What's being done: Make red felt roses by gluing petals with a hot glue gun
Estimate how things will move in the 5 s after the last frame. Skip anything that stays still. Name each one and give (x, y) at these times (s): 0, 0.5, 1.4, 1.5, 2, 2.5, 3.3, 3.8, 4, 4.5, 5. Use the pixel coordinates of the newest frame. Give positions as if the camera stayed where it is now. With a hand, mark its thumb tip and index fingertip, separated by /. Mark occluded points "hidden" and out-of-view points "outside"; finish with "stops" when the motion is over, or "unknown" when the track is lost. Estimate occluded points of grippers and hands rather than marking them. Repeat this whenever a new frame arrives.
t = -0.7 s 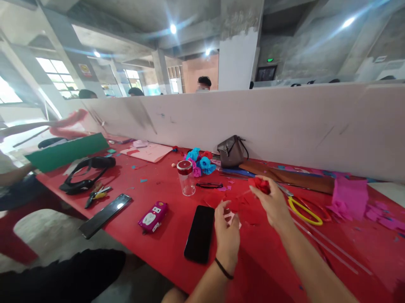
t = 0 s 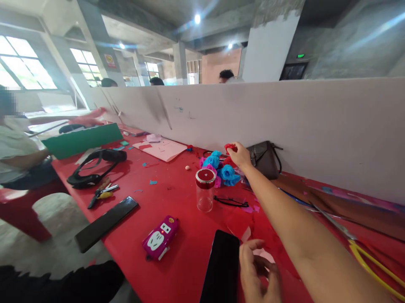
red felt rose: (230, 148) (233, 161) stops
left hand: (277, 264)/(263, 247) (268, 258)/(255, 241) outside outside outside outside outside/(317, 301) outside outside outside outside

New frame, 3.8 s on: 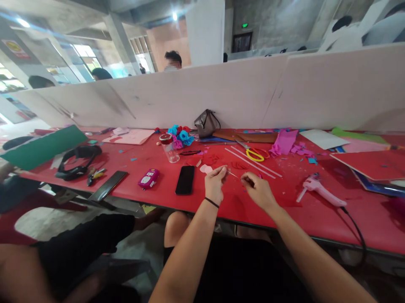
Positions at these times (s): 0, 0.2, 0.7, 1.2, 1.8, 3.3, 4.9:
yellow-handled scissors: (249, 151) (249, 151) (249, 151) (249, 151) (249, 151) (273, 156) (240, 188)
thin wooden stick: (232, 174) (227, 176) (225, 176) (216, 175) (229, 183) (206, 174) (222, 168)
left hand: (227, 167)/(226, 166) (223, 169)/(223, 170) (223, 171)/(223, 174) (216, 172)/(213, 174) (227, 180)/(222, 181) (210, 172)/(207, 177) (221, 165)/(219, 171)
right hand: (243, 180)/(241, 182) (243, 184)/(240, 183) (248, 190)/(240, 187) (252, 187)/(251, 188) (244, 183)/(245, 182) (259, 164)/(261, 155) (234, 182)/(230, 187)

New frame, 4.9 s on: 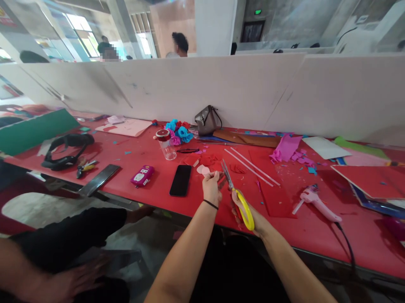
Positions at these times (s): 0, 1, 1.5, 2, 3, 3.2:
yellow-handled scissors: (237, 196) (235, 192) (255, 165) (258, 151) (260, 155) (260, 155)
thin wooden stick: (221, 173) (217, 174) (206, 165) (222, 168) (223, 171) (224, 171)
left hand: (220, 170)/(217, 175) (216, 169)/(213, 175) (211, 179)/(213, 177) (219, 180)/(223, 179) (220, 181)/(223, 183) (220, 182)/(223, 183)
right hand: (232, 190)/(227, 193) (228, 183)/(226, 193) (253, 167)/(260, 163) (243, 155)/(246, 151) unknown

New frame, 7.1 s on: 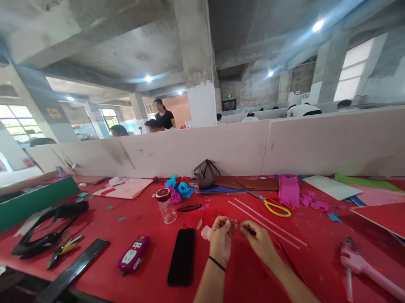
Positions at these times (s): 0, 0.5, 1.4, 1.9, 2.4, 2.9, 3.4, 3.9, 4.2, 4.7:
thin wooden stick: hidden (227, 215) (234, 220) (238, 222) (228, 214) (240, 220) (235, 211) (241, 218) hidden hidden
red felt petal: hidden hidden hidden hidden (264, 237) (253, 228) (248, 222) (253, 221) stops
left hand: (231, 223)/(226, 222) (228, 214)/(223, 217) (238, 224)/(239, 216) (237, 223)/(240, 220) (233, 216)/(232, 217) (253, 228)/(248, 226) (248, 217)/(245, 221) (248, 218)/(247, 212) (251, 217)/(254, 224) (250, 224)/(247, 219)
right hand: (239, 227)/(240, 231) (249, 213)/(250, 217) (250, 214)/(252, 218) (248, 218)/(248, 222) (262, 242)/(259, 241) (251, 228)/(253, 227) (247, 218)/(248, 216) (251, 212)/(252, 216) (249, 213)/(250, 218) (251, 213)/(253, 217)

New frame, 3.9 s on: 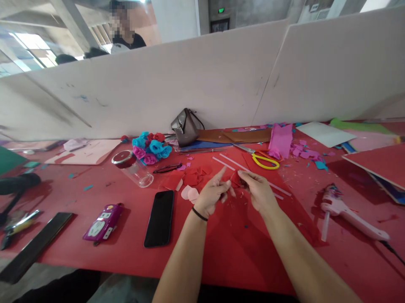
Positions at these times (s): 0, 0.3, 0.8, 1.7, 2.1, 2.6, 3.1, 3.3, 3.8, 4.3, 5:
pink hot glue gun: (348, 214) (348, 214) (348, 214) (348, 214) (345, 212) (342, 210) (306, 221) (285, 227) (275, 224) (278, 230) (285, 242)
thin wooden stick: (223, 178) hidden hidden (220, 174) (223, 180) (241, 198) stops
red felt petal: (237, 179) (233, 180) (236, 180) (234, 181) (248, 216) stops
left hand: (233, 180)/(231, 170) (236, 179)/(238, 184) (234, 186)/(231, 179) (232, 178)/(228, 178) (236, 192)/(233, 194) (244, 212)/(245, 214) (240, 211)/(243, 213) stops
right hand: (237, 172)/(237, 176) (234, 174)/(235, 178) (236, 173)/(238, 177) (234, 174)/(235, 175) (308, 197)/(304, 185) (345, 220)/(344, 210) unknown

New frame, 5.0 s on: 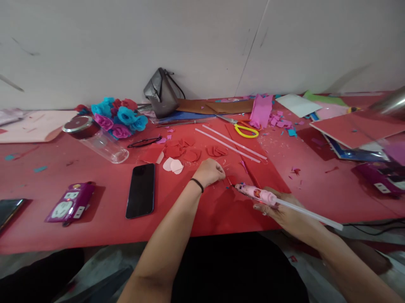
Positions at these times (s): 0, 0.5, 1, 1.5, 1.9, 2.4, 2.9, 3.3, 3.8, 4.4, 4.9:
pink hot glue gun: (259, 194) (277, 173) (289, 158) (294, 161) stops
thin wooden stick: (223, 166) (223, 165) (224, 163) (217, 148) (206, 143) (215, 151) stops
red felt petal: (229, 181) (229, 181) (229, 181) (234, 175) (224, 146) (221, 148) stops
left hand: (220, 178)/(224, 179) (220, 179)/(225, 179) (224, 171)/(225, 170) (214, 153)/(220, 151) (207, 147)/(207, 144) (216, 154)/(216, 152) (217, 156)/(213, 158) (217, 156)/(214, 158) stops

